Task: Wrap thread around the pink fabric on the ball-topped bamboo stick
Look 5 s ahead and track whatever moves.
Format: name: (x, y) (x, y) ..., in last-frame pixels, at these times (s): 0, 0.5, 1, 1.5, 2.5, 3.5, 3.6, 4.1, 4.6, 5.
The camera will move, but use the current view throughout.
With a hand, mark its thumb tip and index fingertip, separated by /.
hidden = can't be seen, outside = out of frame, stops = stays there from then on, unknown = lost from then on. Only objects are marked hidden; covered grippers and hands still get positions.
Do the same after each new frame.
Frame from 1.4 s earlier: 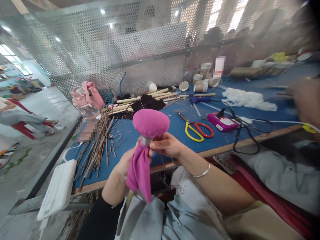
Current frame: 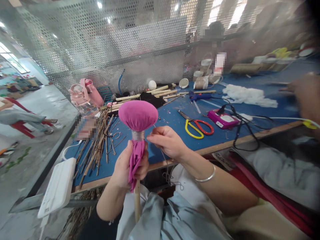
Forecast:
ball-topped bamboo stick with pink fabric: (138, 144) (145, 135) (140, 141) (141, 142) (146, 146) (142, 142) (142, 142) (146, 145) (146, 139) (137, 141)
gray thread: (161, 145) (161, 150) (158, 143) (157, 141) (160, 152) (158, 133) (158, 133) (163, 155) (159, 143) (156, 134)
left hand: (131, 138)/(144, 150) (126, 131)/(133, 130) (138, 139)/(143, 140) (133, 141)/(145, 143) (145, 140)/(151, 150) (138, 142)/(144, 148) (137, 142)/(143, 152) (145, 143)/(151, 156) (150, 146)/(138, 131) (137, 143)/(143, 149)
right hand: (146, 137)/(161, 142) (148, 131)/(161, 138) (145, 135)/(156, 145) (146, 137)/(160, 144) (150, 140)/(159, 149) (151, 137)/(168, 147) (150, 137)/(167, 147) (151, 140)/(158, 148) (144, 137)/(156, 146) (149, 140)/(157, 151)

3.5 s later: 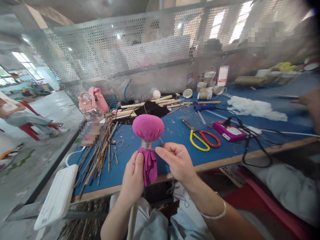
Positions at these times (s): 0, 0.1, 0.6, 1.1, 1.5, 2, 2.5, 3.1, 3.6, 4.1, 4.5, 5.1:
ball-topped bamboo stick with pink fabric: (146, 152) (146, 152) (151, 156) (151, 149) (142, 151) (143, 158) (150, 150) (145, 150) (148, 155) (150, 155) (148, 154) (144, 159)
gray thread: (163, 145) (163, 144) (169, 168) (164, 155) (161, 146) (162, 150) (164, 155) (162, 143) (164, 152) (167, 169) (166, 162) (165, 147)
left hand: (142, 152)/(149, 159) (141, 153)/(148, 163) (149, 154)/(155, 168) (155, 157)/(143, 141) (141, 153)/(147, 160) (136, 158)/(148, 162) unknown
right hand: (156, 148)/(174, 160) (156, 148)/(173, 159) (156, 152)/(162, 160) (149, 147)/(161, 157) (154, 151)/(162, 163) (151, 152)/(165, 160) (153, 145)/(163, 154) (154, 145)/(163, 159) (155, 149)/(165, 158) (152, 151)/(154, 148) (148, 151)/(149, 147) (155, 157)/(162, 158)

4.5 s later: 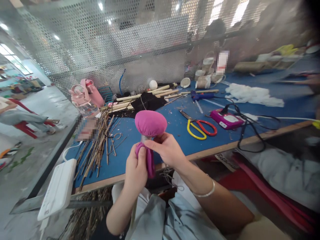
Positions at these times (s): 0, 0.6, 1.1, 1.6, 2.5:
ball-topped bamboo stick with pink fabric: (145, 145) (141, 150) (146, 150) (146, 143) (148, 154)
gray thread: (162, 152) (161, 137) (166, 158) (162, 147) (168, 147)
left hand: (144, 146)/(147, 145) (142, 148)/(143, 161) (148, 150)/(152, 157) (148, 148)/(146, 141) (143, 150)/(148, 156)
right hand: (144, 141)/(146, 138) (151, 147)/(159, 148) (152, 146)/(150, 145) (146, 142)/(145, 139) (155, 150)/(156, 144)

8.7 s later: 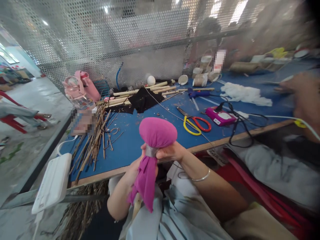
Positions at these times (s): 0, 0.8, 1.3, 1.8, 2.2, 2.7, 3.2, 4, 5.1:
ball-topped bamboo stick with pink fabric: (150, 160) (143, 141) (143, 146) (149, 139) (146, 138) (143, 143) (149, 148) (140, 141) (146, 141)
gray thread: (191, 125) (184, 121) (185, 120) (186, 120) (187, 120) (185, 119) (187, 123) (183, 119) (183, 119)
left hand: (146, 147)/(153, 164) (137, 141)/(145, 142) (141, 146)/(147, 155) (124, 134)/(131, 130) (145, 141)/(146, 138) (137, 141)/(145, 151) (142, 140)/(149, 146) (141, 144)/(142, 160) (127, 132)/(130, 126)
right hand: (157, 156)/(148, 150) (148, 140)/(154, 143) (150, 142)/(158, 142) (150, 135)/(152, 135) (144, 135)/(145, 133) (153, 141)/(158, 143) (155, 142)/(155, 141) (149, 139)/(152, 141) (147, 136)/(146, 133)

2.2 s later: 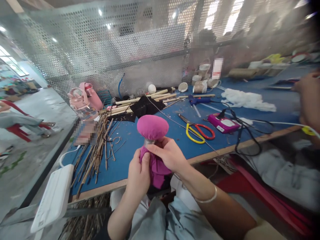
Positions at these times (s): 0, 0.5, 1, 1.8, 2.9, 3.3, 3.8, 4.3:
ball-topped bamboo stick with pink fabric: (149, 148) (145, 154) (151, 159) (143, 152) (148, 152) (146, 149) (143, 153) (150, 166)
left hand: (147, 151)/(149, 148) (139, 153)/(148, 162) (144, 151)/(151, 156) (144, 155)/(145, 171) (130, 143)/(132, 136) (148, 153)/(150, 149) (140, 154)/(149, 156) (147, 158)/(155, 176)
right hand: (147, 145)/(148, 143) (156, 153)/(161, 155) (158, 153)/(158, 152) (152, 151)/(154, 152) (149, 147)/(148, 143) (148, 146)/(148, 144) (154, 154)/(163, 156) (160, 163)/(150, 155)

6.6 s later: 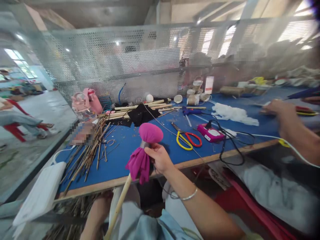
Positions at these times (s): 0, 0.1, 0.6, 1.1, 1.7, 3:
gray thread: (184, 141) (187, 142) (187, 144) (187, 142) (191, 143) (205, 167)
left hand: (115, 193)/(117, 193) (109, 196)/(112, 200) (144, 151)/(139, 142) (141, 151)/(143, 147) (138, 150)/(140, 149) (137, 147)/(140, 150)
right hand: (145, 149)/(145, 148) (145, 150)/(145, 148) (143, 149)/(143, 146) (143, 148)/(143, 147) (142, 149)/(140, 148) (215, 167)/(207, 162)

